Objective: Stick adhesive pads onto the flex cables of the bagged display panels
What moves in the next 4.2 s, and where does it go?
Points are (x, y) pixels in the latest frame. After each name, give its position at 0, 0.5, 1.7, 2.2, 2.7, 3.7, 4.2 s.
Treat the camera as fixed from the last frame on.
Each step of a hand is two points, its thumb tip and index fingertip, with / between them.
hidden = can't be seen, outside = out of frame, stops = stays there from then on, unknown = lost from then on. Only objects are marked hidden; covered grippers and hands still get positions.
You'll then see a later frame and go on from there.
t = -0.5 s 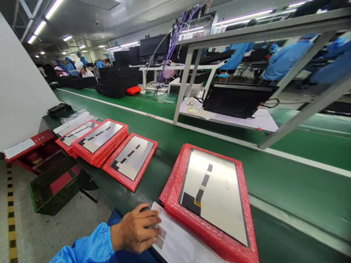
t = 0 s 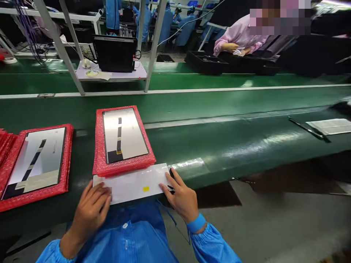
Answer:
black tweezers with white band: (171, 181) (172, 189) (162, 188) (162, 189) (162, 189) (174, 174) (141, 143)
small yellow adhesive pad: (146, 189) (146, 189) (146, 189) (146, 189) (146, 189) (147, 179) (123, 153)
left hand: (114, 202)/(116, 195) (140, 211)/(147, 191) (144, 214)/(148, 193) (143, 212)/(148, 193) (143, 212)/(149, 193) (130, 210)/(138, 203) (109, 174)/(116, 159)
right hand: (162, 184)/(164, 174) (166, 182)/(165, 176) (154, 189)/(152, 186) (154, 189)/(152, 187) (154, 189)/(152, 187) (163, 174)/(166, 171) (132, 144)/(138, 145)

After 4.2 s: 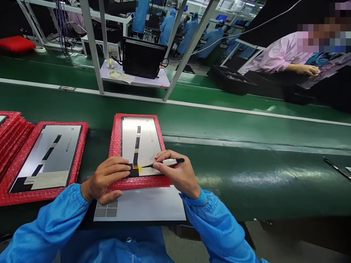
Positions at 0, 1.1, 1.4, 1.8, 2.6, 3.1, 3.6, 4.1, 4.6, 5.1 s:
white backing sheet with grey pads: (140, 205) (140, 205) (140, 205) (140, 205) (140, 205) (140, 205) (140, 205) (155, 208) (159, 210) (150, 203)
black tweezers with white band: (163, 163) (159, 160) (158, 160) (158, 160) (171, 161) (212, 218) outside outside outside (166, 211)
left hand: (122, 191)/(131, 174) (121, 192)/(132, 173) (122, 196)/(134, 173) (123, 201)/(135, 173) (130, 208)/(141, 174) (123, 193)/(133, 176) (127, 209)/(142, 219) (122, 231)/(133, 219) (116, 212)/(123, 202) (123, 212)/(128, 198)
right hand: (153, 163)/(158, 164) (149, 160)/(152, 161) (149, 161)/(152, 161) (148, 161)/(152, 161) (163, 155)/(164, 161) (205, 204)/(217, 199) (243, 245)/(233, 240) (245, 260)/(245, 262) outside/(270, 261) (154, 209)/(154, 207)

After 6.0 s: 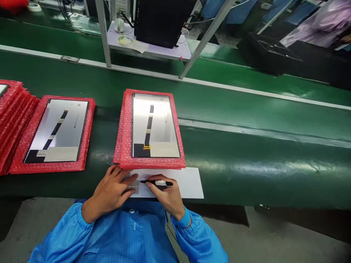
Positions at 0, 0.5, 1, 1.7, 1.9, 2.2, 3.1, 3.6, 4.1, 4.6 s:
black tweezers with white band: (157, 183) (155, 183) (155, 183) (202, 172) (195, 150) (181, 139) (177, 138) stops
small grey adhesive pad: (135, 182) (135, 182) (135, 182) (161, 176) (158, 158) (151, 149) (148, 147) stops
left hand: (131, 187)/(137, 175) (131, 188)/(137, 175) (131, 187)/(137, 176) (125, 190)/(133, 186) (133, 176)/(142, 165) (134, 170)/(143, 154) (135, 166)/(142, 154) (133, 175)/(145, 156) stops
right hand: (147, 180)/(146, 180) (146, 182)/(145, 180) (146, 182)/(145, 181) (184, 172)/(190, 168) (179, 151)/(184, 149) (167, 141)/(173, 141) (164, 141)/(169, 139) stops

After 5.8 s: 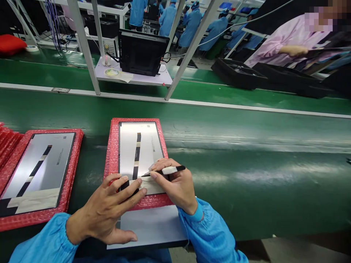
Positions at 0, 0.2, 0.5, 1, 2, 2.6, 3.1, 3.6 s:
black tweezers with white band: (164, 171) (165, 170) (165, 169) (166, 169) (179, 159) (174, 160) (178, 159) (177, 162)
left hand: (136, 238)/(144, 191) (135, 236)/(146, 193) (121, 224)/(140, 198) (125, 224)/(138, 192) (116, 162)/(108, 166) (131, 179)/(112, 151) (112, 154)/(107, 164) (111, 156)/(109, 167)
right hand: (151, 171)/(155, 172) (154, 169)/(157, 171) (153, 170)/(155, 171) (154, 170)/(158, 171) (164, 163)/(168, 170) (159, 167)/(169, 170) (162, 165)/(167, 171) (161, 168)/(167, 173)

